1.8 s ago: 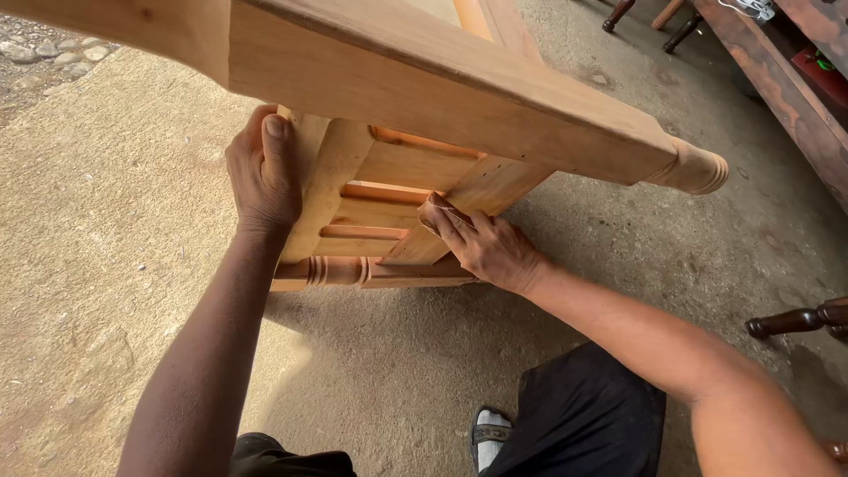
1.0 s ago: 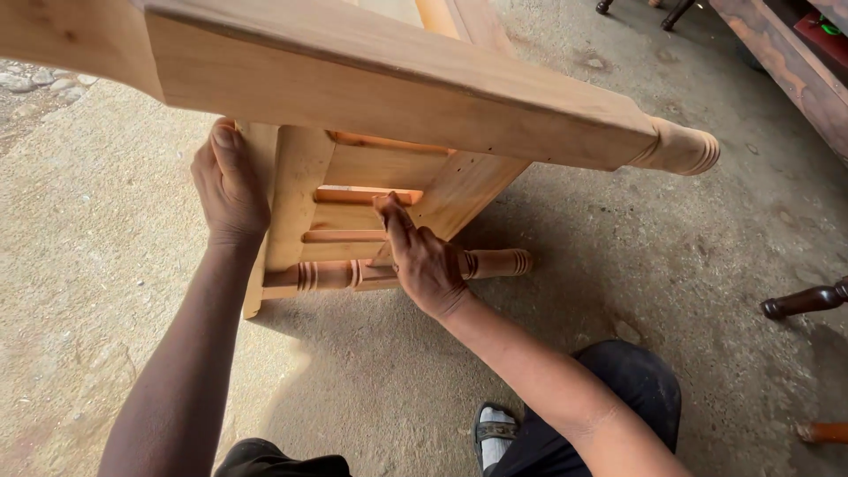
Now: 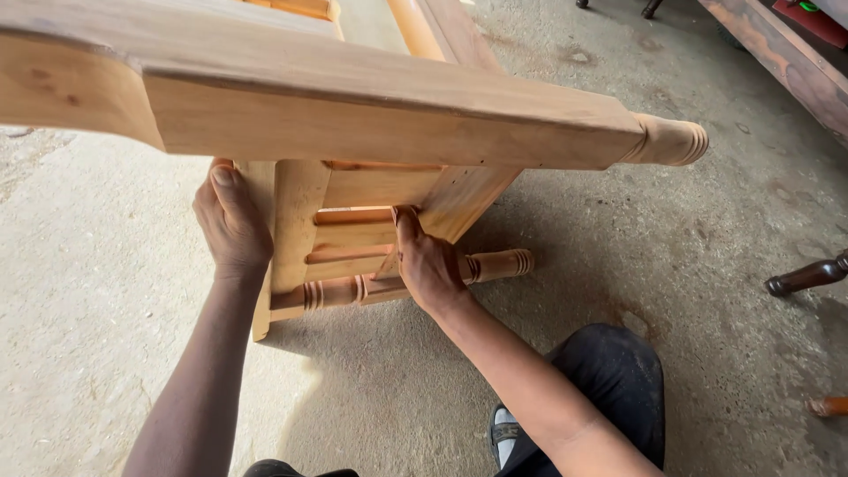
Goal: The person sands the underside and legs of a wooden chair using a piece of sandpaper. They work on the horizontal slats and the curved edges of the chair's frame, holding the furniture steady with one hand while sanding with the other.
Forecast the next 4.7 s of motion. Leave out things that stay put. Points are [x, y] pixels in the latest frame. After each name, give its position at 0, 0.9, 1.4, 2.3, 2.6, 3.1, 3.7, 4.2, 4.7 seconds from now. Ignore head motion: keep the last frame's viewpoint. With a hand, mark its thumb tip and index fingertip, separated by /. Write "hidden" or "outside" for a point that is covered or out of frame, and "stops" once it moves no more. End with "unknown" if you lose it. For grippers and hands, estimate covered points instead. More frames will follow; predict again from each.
folded brown sandpaper: [401, 212] [390, 214] [412, 219] [396, 215] [466, 204] [451, 183] [439, 176] [433, 172] [440, 173]
left hand: [217, 164]/[251, 168] [213, 161]/[247, 154] [220, 161]/[250, 174] [218, 158]/[251, 169] [217, 158]/[252, 164] [215, 158]/[248, 164] [219, 161]/[252, 152] [217, 161]/[246, 137] [218, 161]/[241, 139]
right hand: [403, 233]/[406, 225] [421, 217]/[403, 195] [431, 233]/[407, 209] [423, 227]/[396, 206] [481, 207]/[466, 190] [475, 192]/[461, 169] [465, 185]/[456, 156] [452, 179]/[432, 151] [468, 183]/[444, 154]

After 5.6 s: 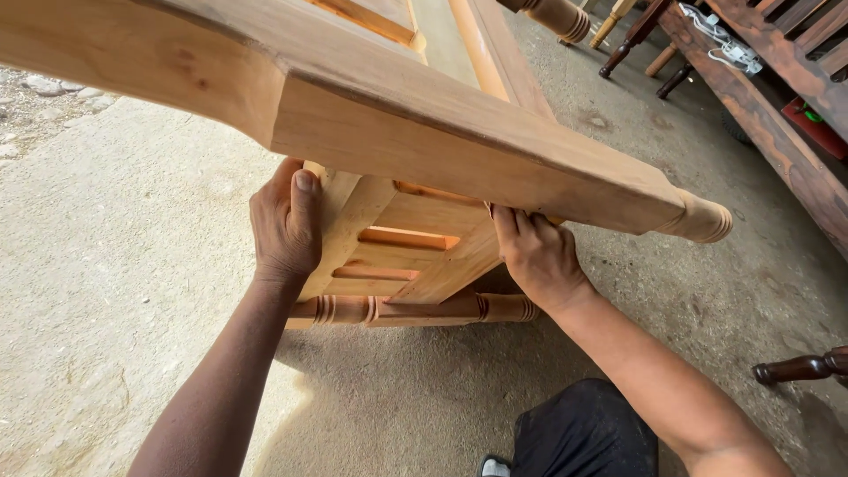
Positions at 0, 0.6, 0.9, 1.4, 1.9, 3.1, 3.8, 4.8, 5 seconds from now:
folded brown sandpaper: [490, 209] [481, 205] [482, 205] [483, 209] [492, 206] [486, 210] [459, 230] [495, 254] [488, 240]
left hand: [303, 168]/[320, 165] [299, 167]/[315, 173] [302, 169]/[317, 171] [307, 168]/[320, 169] [316, 173]/[324, 181] [306, 170]/[318, 169] [308, 178]/[324, 179] [281, 167]/[298, 197] [266, 185]/[290, 211]
right hand: [506, 220]/[506, 198] [493, 226]/[491, 212] [499, 220]/[491, 205] [500, 218]/[490, 188] [500, 225]/[494, 187] [494, 225]/[487, 192] [457, 224]/[457, 228] [479, 269]/[484, 252] [472, 247]/[483, 233]

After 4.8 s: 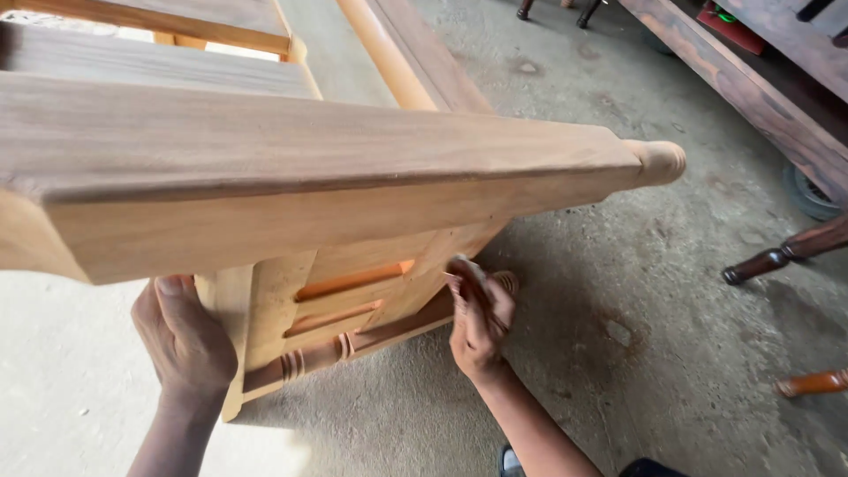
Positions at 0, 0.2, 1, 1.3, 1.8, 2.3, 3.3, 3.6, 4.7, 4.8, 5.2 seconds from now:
folded brown sandpaper: [462, 273] [450, 255] [425, 273] [452, 265] [301, 373] [377, 319] [373, 303] [371, 308] [392, 334] [401, 331] [355, 323]
left hand: [163, 271]/[209, 282] [155, 292]/[206, 300] [172, 319]/[153, 306] [205, 301]/[204, 279] [174, 287]/[222, 282] [189, 293]/[213, 295] [180, 271]/[227, 278] [183, 271]/[232, 263] [184, 284]/[230, 276] [178, 272]/[216, 293] [178, 281]/[211, 295]
right hand: [450, 294]/[450, 275] [436, 265]/[443, 250] [435, 264]/[434, 250] [442, 289]/[440, 272] [319, 380]/[293, 374] [372, 326]/[363, 311] [372, 319]/[370, 311] [367, 319]/[370, 320] [404, 342]/[390, 325] [414, 343]/[398, 326] [380, 323]/[360, 314]

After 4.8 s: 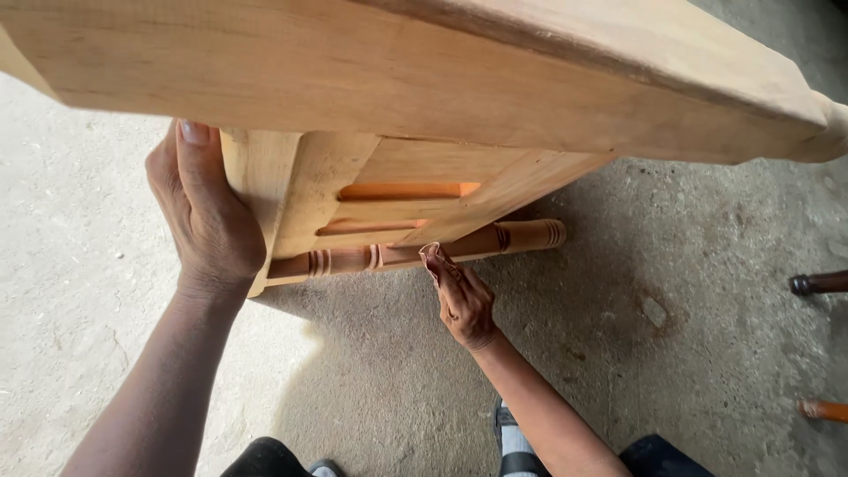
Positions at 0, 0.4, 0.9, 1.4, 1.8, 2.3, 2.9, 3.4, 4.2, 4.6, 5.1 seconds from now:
folded brown sandpaper: [432, 256] [385, 234] [407, 242] [355, 244] [365, 232] [338, 245] [371, 235] [331, 240] [338, 234] [338, 229] [383, 241]
left hand: [194, 119]/[240, 161] [194, 131]/[234, 161] [194, 142]/[222, 155] [195, 132]/[227, 155] [184, 111]/[242, 149] [186, 139]/[255, 129] [182, 118]/[245, 147] [186, 127]/[249, 125] [184, 119]/[234, 166] [183, 110]/[235, 164] [180, 106]/[248, 140]
right hand: [442, 271]/[431, 250] [409, 241]/[391, 226] [417, 246]/[402, 233] [379, 250]/[362, 234] [388, 248]/[362, 233] [368, 256]/[344, 242] [388, 242]/[361, 231] [362, 252]/[345, 232] [354, 252]/[345, 234] [360, 246]/[348, 220] [403, 257]/[383, 236]

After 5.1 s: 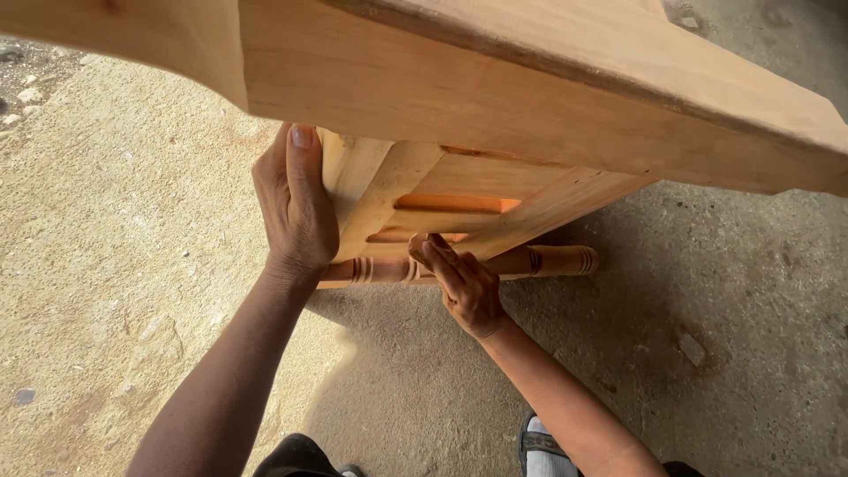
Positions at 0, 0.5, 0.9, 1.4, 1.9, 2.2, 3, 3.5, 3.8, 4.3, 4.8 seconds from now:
folded brown sandpaper: [423, 248] [426, 239] [434, 240] [407, 238] [386, 231] [390, 232] [387, 239] [372, 226] [378, 229] [381, 239] [375, 230]
left hand: [293, 118]/[330, 148] [292, 127]/[323, 160] [299, 134]/[326, 164] [306, 122]/[339, 151] [279, 118]/[321, 110] [287, 134]/[310, 95] [282, 140]/[322, 114] [277, 134]/[327, 121] [282, 139]/[328, 120] [294, 133]/[340, 140] [287, 130]/[326, 156]
right hand: [440, 264]/[423, 242] [445, 261]/[427, 237] [424, 249]/[420, 227] [414, 247]/[412, 242] [401, 248]/[395, 224] [410, 256]/[397, 225] [391, 264]/[389, 238] [373, 250]/[373, 233] [376, 248]/[376, 234] [389, 262]/[385, 226] [377, 251]/[373, 234]

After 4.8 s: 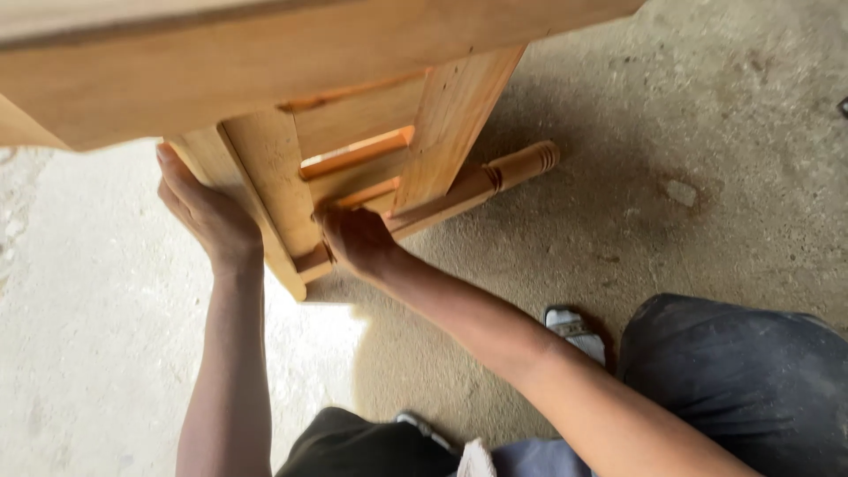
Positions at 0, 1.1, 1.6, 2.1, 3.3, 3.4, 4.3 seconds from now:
folded brown sandpaper: [322, 215] [325, 208] [329, 215] [339, 229] [338, 215] [337, 216] [336, 222]
left hand: [153, 157]/[214, 166] [146, 150]/[210, 152] [168, 146]/[223, 144] [170, 146]/[225, 132] [169, 143]/[227, 150] [171, 141]/[226, 147] [181, 146]/[226, 155]
right hand: [331, 233]/[323, 219] [347, 223]/[323, 209] [333, 238]/[322, 224] [352, 225]/[337, 212] [341, 211]/[334, 206] [346, 215]/[337, 210] [345, 221]/[336, 212]

